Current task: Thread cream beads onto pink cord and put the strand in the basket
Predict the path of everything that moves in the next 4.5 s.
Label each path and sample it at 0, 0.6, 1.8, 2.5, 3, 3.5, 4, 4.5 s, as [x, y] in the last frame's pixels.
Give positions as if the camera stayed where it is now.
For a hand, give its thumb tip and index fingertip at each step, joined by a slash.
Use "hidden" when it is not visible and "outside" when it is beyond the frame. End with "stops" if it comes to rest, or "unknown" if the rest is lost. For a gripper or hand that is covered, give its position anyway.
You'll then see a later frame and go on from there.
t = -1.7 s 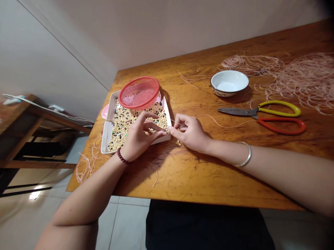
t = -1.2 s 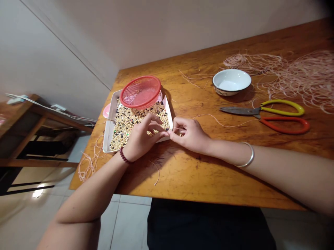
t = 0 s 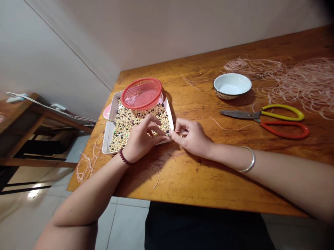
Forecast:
left hand: [170, 139]/[160, 127] [170, 138]/[161, 128] [153, 120]/[151, 119] [164, 132]/[163, 132] [165, 130]/[163, 127] [165, 130]/[163, 119] [164, 133]/[161, 131] [166, 133]/[162, 122]
right hand: [171, 133]/[181, 136] [170, 134]/[180, 136] [174, 121]/[178, 129] [175, 120]/[183, 133] [171, 125]/[183, 135] [171, 129]/[182, 139] [172, 127]/[181, 138] [171, 131]/[181, 141]

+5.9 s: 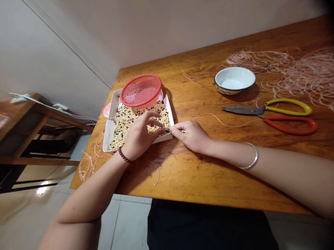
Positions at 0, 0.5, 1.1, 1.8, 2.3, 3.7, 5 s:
left hand: [165, 130]/[160, 118] [165, 130]/[160, 117] [165, 128]/[159, 115] [168, 134]/[165, 132] [170, 136]/[168, 136] [161, 125]/[160, 119] [165, 132]/[164, 131]
right hand: [171, 129]/[180, 139] [171, 127]/[181, 138] [172, 127]/[183, 137] [169, 128]/[178, 139] [169, 128]/[173, 139] [173, 118]/[176, 128] [169, 125]/[184, 131]

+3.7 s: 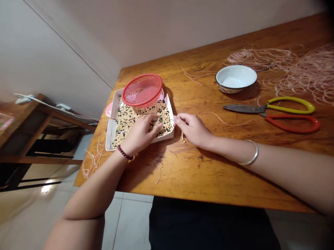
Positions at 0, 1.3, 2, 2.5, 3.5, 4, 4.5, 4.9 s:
pink cord strung with cream beads: [183, 135] [182, 135] [180, 134] [181, 135] [176, 135] stops
left hand: [162, 124]/[161, 118] [166, 130]/[164, 130] [166, 130]/[168, 128] [165, 130]/[166, 130] [159, 130]/[152, 129] [156, 126]/[155, 120] [157, 126]/[161, 124] [151, 120]/[150, 110]
right hand: [173, 117]/[176, 127] [169, 123]/[184, 130] [170, 120]/[186, 129] [170, 121]/[185, 129] [172, 116]/[183, 126] [170, 116]/[182, 126] stops

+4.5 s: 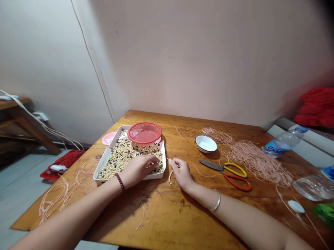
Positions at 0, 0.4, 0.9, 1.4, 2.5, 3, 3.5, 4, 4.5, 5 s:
red plastic mesh basket: [145, 135] [145, 135] [143, 135] [150, 122] [164, 136] [177, 143] [177, 143] [180, 139] [183, 132] [183, 132]
left hand: [158, 164]/[160, 164] [154, 159]/[155, 151] [149, 155]/[148, 151] [153, 156]/[150, 142] [157, 162]/[158, 153] [156, 160]/[161, 148] [155, 162]/[154, 165] [155, 158]/[152, 161] [151, 159]/[147, 155] [160, 162]/[158, 163]
right hand: [170, 160]/[176, 169] [169, 160]/[174, 170] [169, 161]/[174, 171] [168, 161]/[175, 172] [161, 175]/[168, 183] [159, 179]/[164, 187] [166, 165]/[167, 175] [184, 154]/[179, 158] [177, 156]/[174, 163] [166, 165]/[172, 174]

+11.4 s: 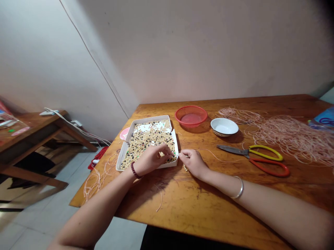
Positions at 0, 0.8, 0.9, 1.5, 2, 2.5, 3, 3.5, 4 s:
pink cord strung with cream beads: [185, 167] [186, 158] [186, 158] [185, 158] [185, 165] [186, 166] [185, 157] stops
left hand: [170, 156]/[171, 155] [172, 159]/[172, 157] [171, 158]/[170, 158] [170, 157]/[174, 158] [161, 148]/[161, 150] [168, 152]/[165, 159] [170, 158]/[172, 152] [169, 156]/[171, 149] [170, 157]/[171, 149]
right hand: [179, 154]/[187, 161] [176, 157]/[180, 165] [175, 157]/[179, 165] [176, 153]/[177, 163] [178, 151]/[179, 157] stops

